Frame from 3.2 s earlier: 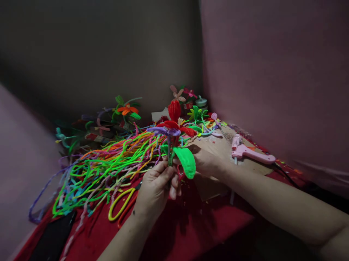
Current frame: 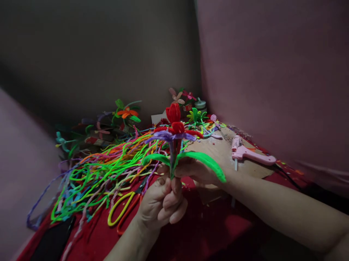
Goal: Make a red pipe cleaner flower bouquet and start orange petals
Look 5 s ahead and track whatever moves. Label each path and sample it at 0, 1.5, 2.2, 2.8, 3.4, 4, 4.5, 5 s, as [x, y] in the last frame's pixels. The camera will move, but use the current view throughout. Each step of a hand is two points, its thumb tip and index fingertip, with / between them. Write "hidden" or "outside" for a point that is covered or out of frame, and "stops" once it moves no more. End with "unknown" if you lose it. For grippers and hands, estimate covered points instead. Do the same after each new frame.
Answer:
left hand: [173, 180]/[176, 194] [177, 170]/[179, 179] [174, 174]/[177, 182] [176, 175]/[177, 181] [175, 173]/[179, 182] [179, 174]/[181, 185] [176, 172]/[179, 176] [175, 174]/[177, 178]
right hand: [171, 171]/[166, 177] [172, 163]/[169, 170] [173, 167]/[165, 171] [170, 164]/[167, 166] [173, 168]/[163, 169] [170, 164]/[163, 173] [171, 160]/[168, 166] [167, 171]/[166, 172]

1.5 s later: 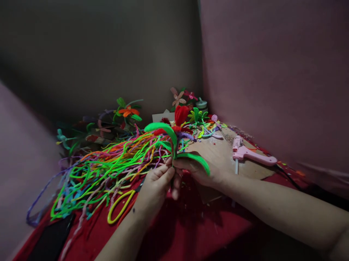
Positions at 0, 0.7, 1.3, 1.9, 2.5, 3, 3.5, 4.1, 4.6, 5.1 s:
left hand: [178, 169]/[180, 178] [175, 172]/[178, 181] [176, 173]/[177, 180] [176, 172]/[180, 181] [180, 173]/[181, 184] [177, 171]/[180, 175] [176, 173]/[177, 177] [177, 167]/[178, 174] [175, 167]/[178, 174] [173, 176]/[177, 171]
right hand: [173, 162]/[169, 169] [174, 165]/[166, 169] [171, 162]/[168, 165] [174, 167]/[164, 168] [171, 163]/[164, 171] [172, 159]/[169, 165] [168, 169]/[167, 171] [174, 167]/[173, 171] [174, 161]/[176, 168] [172, 162]/[176, 171]

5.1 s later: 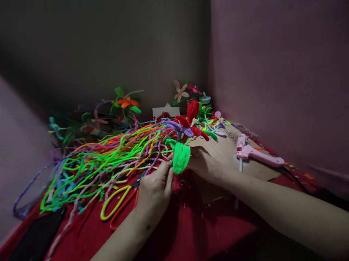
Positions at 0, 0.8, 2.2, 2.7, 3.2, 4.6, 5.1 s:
red and purple pipe cleaner flower bouquet: [182, 138] [174, 134] [180, 145] stops
scissors with red and yellow handles: [125, 197] [125, 197] [125, 197] [136, 206] [152, 220] [168, 194] [149, 198]
left hand: [172, 173]/[177, 168] [172, 161]/[177, 170] [144, 187]/[143, 185] unknown

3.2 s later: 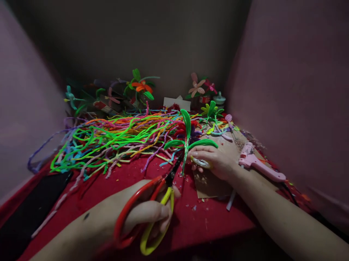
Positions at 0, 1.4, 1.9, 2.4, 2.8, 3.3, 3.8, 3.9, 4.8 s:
scissors with red and yellow handles: [158, 199] [170, 181] [149, 182] [130, 183] [116, 184] stops
left hand: [168, 213]/[172, 207] [179, 192]/[172, 194] unknown
right hand: [191, 156]/[190, 160] [192, 157]/[191, 160] [193, 156]/[190, 159] [194, 154]/[191, 158] [193, 157]/[190, 159] [192, 161]/[189, 164] [192, 162]/[190, 166] [192, 164]/[190, 166] [188, 160]/[188, 164]

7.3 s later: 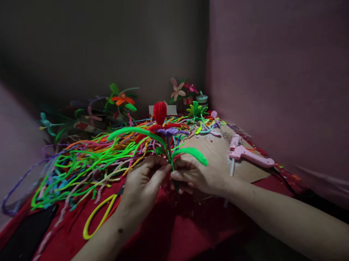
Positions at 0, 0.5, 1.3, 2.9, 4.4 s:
red and purple pipe cleaner flower bouquet: [166, 141] [166, 148] [167, 141] [163, 148] [164, 156]
left hand: [172, 166]/[170, 171] [177, 176]/[165, 179] [173, 169]/[170, 168] [170, 168]/[167, 166] unknown
right hand: [169, 176]/[173, 181] [169, 179]/[174, 188] [170, 179]/[169, 186] [166, 180]/[170, 188] [170, 170]/[180, 179]

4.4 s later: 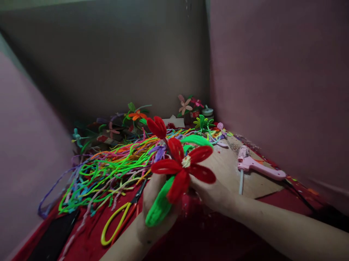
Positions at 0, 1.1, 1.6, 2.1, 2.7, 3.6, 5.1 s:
red and purple pipe cleaner flower bouquet: [176, 165] [172, 157] [176, 154] [166, 150] [174, 126] [174, 142] [205, 171]
right hand: [180, 178]/[190, 187] [180, 180]/[188, 190] [182, 168]/[189, 178] [171, 162]/[177, 173] [175, 147]/[177, 158] [212, 133]/[210, 133] [228, 156]/[211, 138]

